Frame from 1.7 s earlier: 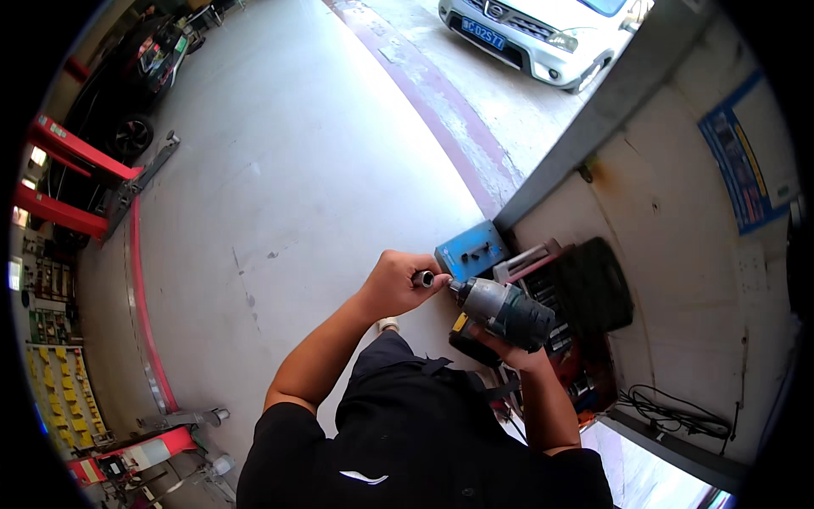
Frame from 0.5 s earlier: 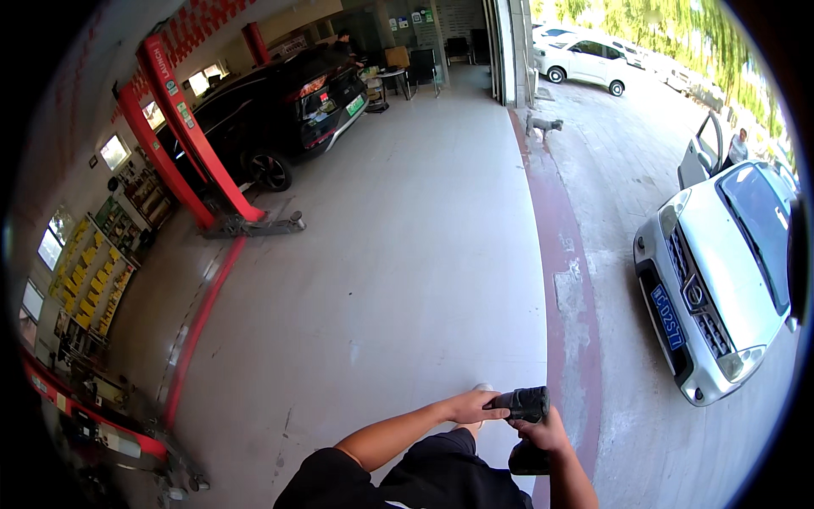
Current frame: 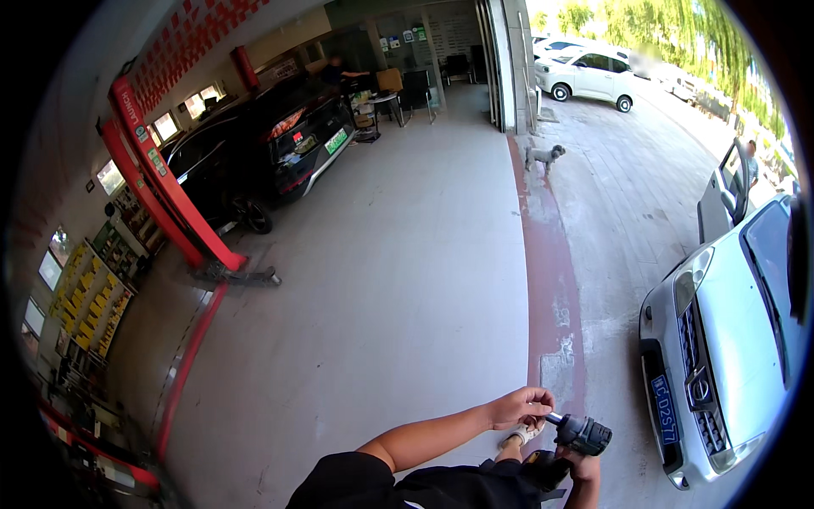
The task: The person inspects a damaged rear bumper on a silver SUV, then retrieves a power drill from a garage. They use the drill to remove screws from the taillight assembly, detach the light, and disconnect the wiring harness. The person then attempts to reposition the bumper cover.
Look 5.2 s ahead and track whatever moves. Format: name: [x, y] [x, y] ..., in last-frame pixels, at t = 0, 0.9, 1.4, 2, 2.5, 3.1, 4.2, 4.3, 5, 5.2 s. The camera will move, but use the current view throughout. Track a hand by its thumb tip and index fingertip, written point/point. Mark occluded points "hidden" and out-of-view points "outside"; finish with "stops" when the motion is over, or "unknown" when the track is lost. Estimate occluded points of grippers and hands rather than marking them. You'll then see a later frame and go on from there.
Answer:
green cordless impact driver: [581, 435] [616, 202] [631, 163] [658, 156] [665, 145] [689, 146] [738, 171] [742, 173] [766, 200] [772, 206]
chrome socket bit: [553, 417] [602, 182] [623, 152] [655, 148] [661, 138] [690, 144] [742, 170] [746, 171] [771, 202] [777, 208]
left hand: [549, 405]/[549, 410] [607, 181]/[607, 186] [625, 155]/[625, 156] [658, 148]/[657, 149] [663, 139]/[663, 140] [690, 145]/[690, 146] [744, 169]/[745, 171] [747, 170]/[748, 172] [772, 201]/[773, 203] [778, 208]/[778, 211]
right hand: [559, 452]/[563, 437] [610, 202]/[614, 196] [629, 164]/[632, 160] [655, 155]/[658, 154] [664, 145]/[666, 143] [687, 146]/[691, 146] [737, 171]/[740, 172] [741, 172]/[743, 174] [766, 199]/[768, 201] [771, 205]/[773, 207]

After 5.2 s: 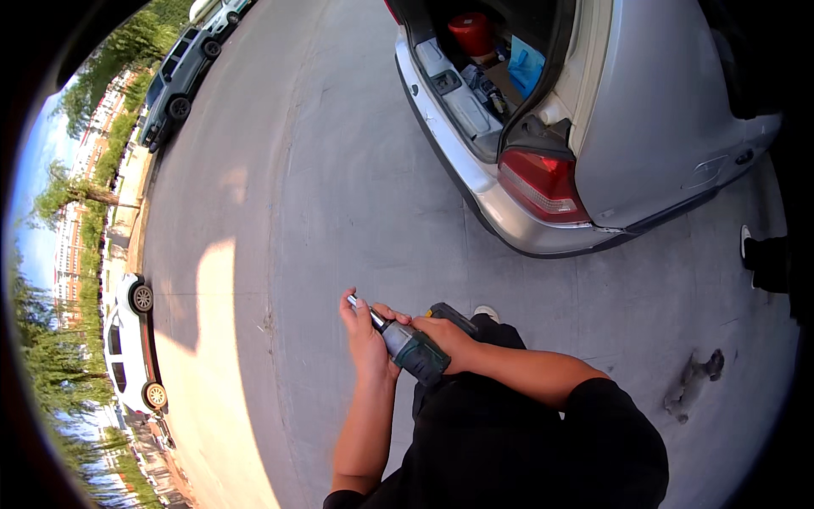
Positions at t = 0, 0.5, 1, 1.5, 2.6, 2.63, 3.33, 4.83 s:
green cordless impact driver: [415, 352] [368, 225] [436, 201] [480, 171] [487, 169] [487, 169] [485, 172] [487, 164]
chrome socket bit: [365, 310] [378, 170] [477, 161] [524, 148] [532, 148] stops
left hand: [359, 299]/[361, 287] [377, 159]/[389, 154] [481, 154]/[486, 166] [531, 142]/[518, 157] [537, 149]/[524, 158] stops
right hand: [416, 360]/[416, 337] [363, 228]/[380, 213] [425, 186]/[440, 187] [470, 145]/[480, 149] [476, 145]/[485, 148] [476, 144]/[485, 147] [475, 143]/[480, 146] [474, 135]/[481, 139]

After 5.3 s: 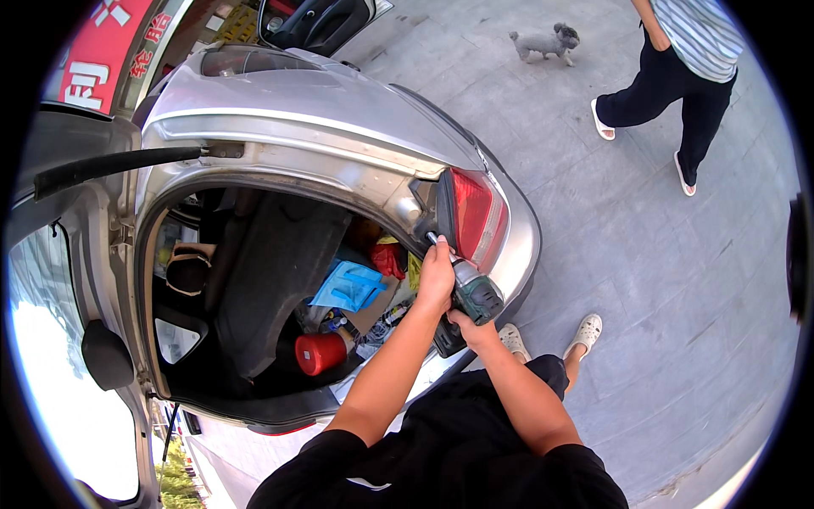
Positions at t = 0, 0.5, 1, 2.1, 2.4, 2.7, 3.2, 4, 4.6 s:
green cordless impact driver: [476, 293] [476, 294] [478, 294] [504, 344] [501, 331] [497, 322] [493, 319] [499, 319] [502, 319]
chrome socket bit: [436, 242] [442, 248] [444, 250] [469, 310] [474, 299] [474, 291] [472, 287] [477, 290] [479, 292]
left hand: [438, 237]/[449, 250] [437, 238]/[450, 250] [432, 238]/[451, 255] [448, 293]/[460, 294] [461, 295]/[472, 296] [465, 285]/[473, 288] stops
right hand: [448, 314]/[451, 300] [449, 316]/[451, 301] [450, 317]/[452, 303] [480, 364]/[478, 346] [477, 348]/[477, 338] [473, 338]/[473, 328] [468, 333]/[467, 324] [477, 336]/[476, 327] [479, 336]/[478, 331]

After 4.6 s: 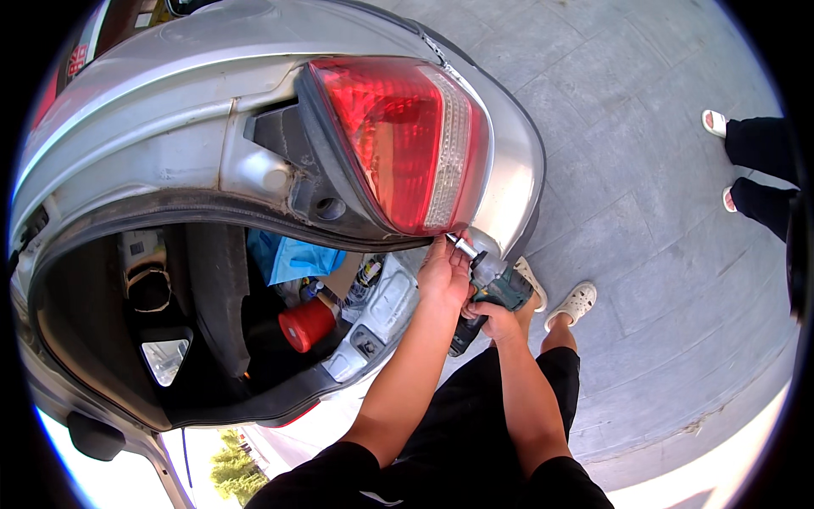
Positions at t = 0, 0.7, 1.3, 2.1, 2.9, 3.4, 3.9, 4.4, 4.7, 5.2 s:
green cordless impact driver: [501, 282] [526, 304] [506, 343] [450, 346] [373, 349] [366, 347] stops
chrome socket bit: [463, 246] [483, 272] [445, 341] [385, 331] [340, 354] [335, 349] stops
red taillight assembly: [397, 145] [397, 145] [397, 145] [397, 145] [397, 145] [397, 145] [397, 145] [399, 143] [397, 145] [440, 143]
small dark screw: [449, 235] [457, 256] [413, 338] hidden hidden hidden hidden hidden hidden hidden
left hand: [438, 234]/[449, 230] [452, 263]/[464, 252] [412, 345]/[419, 334] [403, 335]/[391, 326] [359, 367]/[369, 371] [358, 363]/[361, 371] [464, 301]/[415, 270] [465, 214]/[422, 211] [465, 227]/[425, 221] [467, 216]/[437, 221]
right hand: [472, 308]/[469, 298] [501, 335]/[491, 312] [492, 381]/[480, 360] [438, 373]/[424, 357] [372, 362]/[362, 350] [366, 363]/[354, 352] [498, 119]/[498, 77] [410, 91]/[408, 59] [425, 82]/[415, 60] [447, 17]/[436, 36]

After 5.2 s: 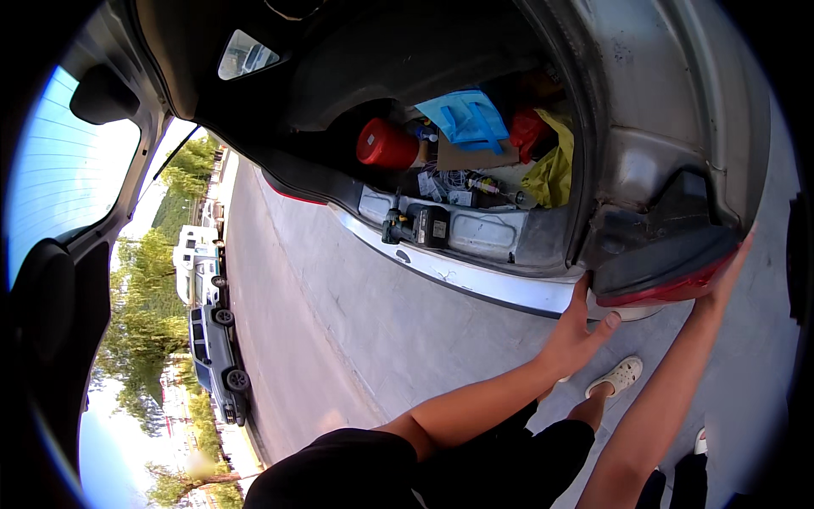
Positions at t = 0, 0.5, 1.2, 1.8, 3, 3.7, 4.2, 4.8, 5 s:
red taillight assembly: [664, 270] [648, 269] [642, 271] [639, 292] [616, 387] [548, 377] [529, 376] [551, 398] [544, 396]
left hand: [616, 316]/[591, 267] [580, 309]/[580, 278] [562, 311]/[563, 268] [557, 345]/[567, 305] [532, 371]/[562, 365] [482, 394]/[499, 345] [460, 381]/[480, 331] [492, 394]/[519, 356] [491, 385]/[520, 352]
right hand: [751, 228]/[732, 204] [748, 219]/[726, 185] [735, 206]/[728, 182] [732, 221]/[724, 200] [667, 398]/[705, 338] [585, 402]/[615, 355] [580, 389]/[606, 358] [626, 296]/[625, 271] [624, 292]/[623, 268]

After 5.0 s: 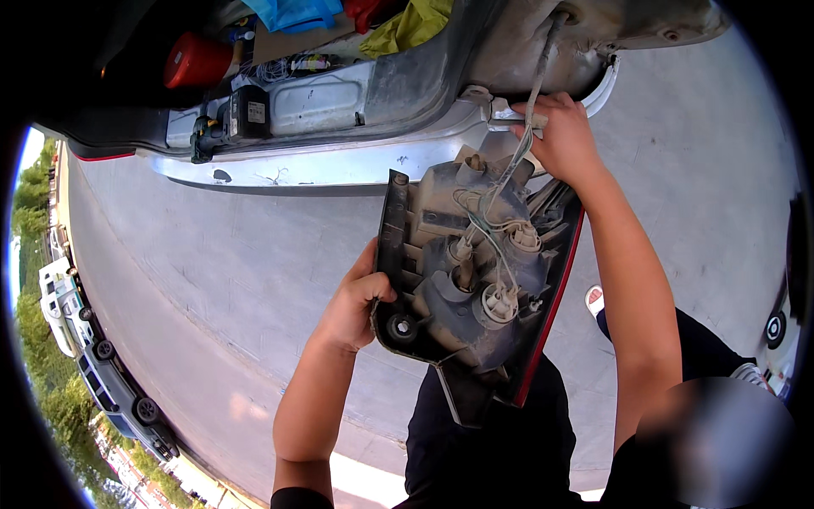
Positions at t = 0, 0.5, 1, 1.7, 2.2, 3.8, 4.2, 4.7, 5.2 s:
red taillight assembly: [473, 280] [385, 253] [343, 230] [371, 233] [446, 254] [293, 117] [307, 46] [322, 52] [317, 55]
left hand: [387, 290]/[408, 234] [287, 212]/[335, 166] [245, 178]/[298, 126] [272, 198]/[319, 144] [341, 271]/[359, 184] [246, 35]/[280, 16] outside outside [338, 149]/[318, 126]
right hand: [527, 132]/[520, 104] [479, 167]/[493, 130] [453, 154]/[485, 121] [487, 199]/[498, 171] [514, 279]/[519, 239] [359, 193]/[384, 158] [351, 142]/[390, 122] [364, 166]/[401, 126] [376, 172]/[410, 123]

